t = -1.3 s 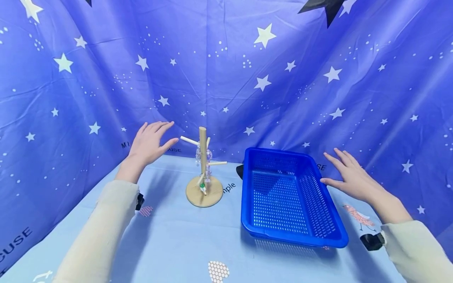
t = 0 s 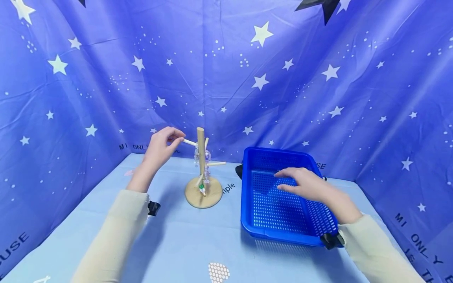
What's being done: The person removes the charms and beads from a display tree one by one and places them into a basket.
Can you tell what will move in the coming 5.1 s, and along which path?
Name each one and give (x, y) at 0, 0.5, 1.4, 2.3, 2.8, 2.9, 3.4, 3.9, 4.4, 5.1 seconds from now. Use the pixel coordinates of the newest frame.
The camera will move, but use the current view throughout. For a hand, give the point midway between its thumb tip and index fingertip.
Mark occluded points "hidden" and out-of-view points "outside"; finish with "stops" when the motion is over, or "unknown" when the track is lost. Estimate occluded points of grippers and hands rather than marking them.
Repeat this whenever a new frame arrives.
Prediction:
pale pink bead bracelet: (207, 175) (207, 175) (207, 175) (207, 175) (207, 175) (207, 175) (207, 171) (210, 170) (214, 170) (222, 171)
right hand: (279, 183) (262, 184) (240, 176) (216, 160) (209, 162) (209, 163) (209, 167) (214, 165) (220, 164) (228, 162)

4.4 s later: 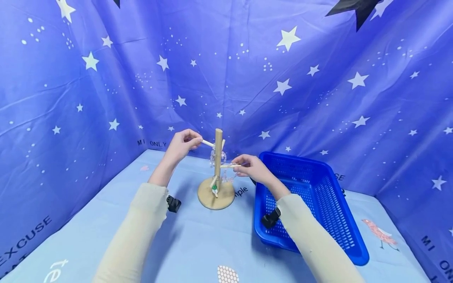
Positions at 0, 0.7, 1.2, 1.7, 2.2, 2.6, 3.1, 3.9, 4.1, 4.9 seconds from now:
pale pink bead bracelet: (229, 172) (238, 173) (245, 171) (255, 169) (264, 170) (266, 171) (269, 173) (272, 185) (272, 192) (277, 194)
right hand: (236, 166) (244, 165) (251, 163) (262, 161) (271, 163) (275, 164) (279, 166) (279, 179) (279, 186) (285, 186)

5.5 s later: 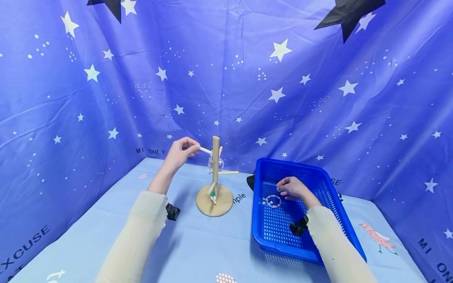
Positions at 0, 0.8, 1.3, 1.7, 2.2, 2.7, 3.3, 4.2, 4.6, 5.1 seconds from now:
right hand: (282, 189) (273, 184) (266, 182) (259, 182) (245, 188) (229, 199) (214, 212) (207, 213) (212, 206) (218, 191)

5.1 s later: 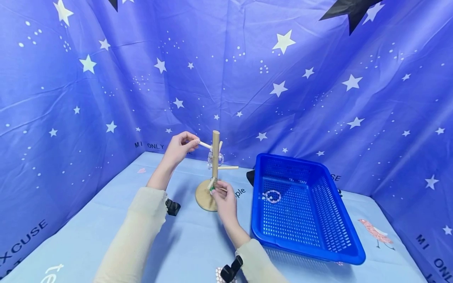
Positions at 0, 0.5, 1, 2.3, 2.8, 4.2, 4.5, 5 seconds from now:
green and white keychain charm: (212, 191) (212, 191) (211, 190) (210, 199) (209, 201) (218, 197) (226, 193) (235, 186)
right hand: (217, 187) (218, 184) (217, 185) (215, 190) (213, 192) (225, 186) (232, 182) (242, 175)

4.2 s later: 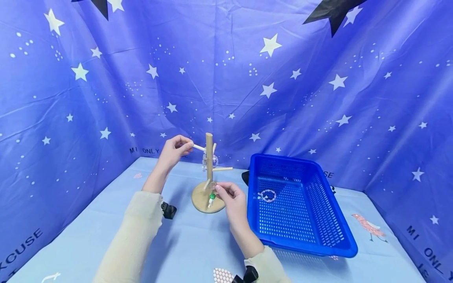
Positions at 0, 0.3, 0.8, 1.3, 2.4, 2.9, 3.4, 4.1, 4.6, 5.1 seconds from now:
green and white keychain charm: (212, 197) (219, 193) (228, 186) (237, 177) (253, 158) (257, 161) (264, 167) (264, 181) stops
right hand: (219, 186) (225, 182) (236, 175) (245, 165) (262, 145) (266, 149) (272, 157) (274, 171) (278, 174) (278, 168)

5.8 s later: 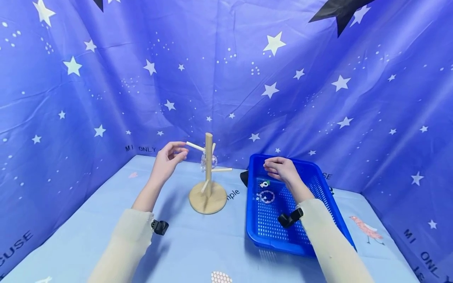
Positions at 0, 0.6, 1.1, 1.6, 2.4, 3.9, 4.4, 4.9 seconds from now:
left hand: (188, 148) (196, 167) (202, 178) (207, 184) (204, 186) (191, 173) stops
right hand: (269, 162) (268, 163) (263, 163) (257, 164) (255, 165) (218, 173) (218, 171) (222, 169)

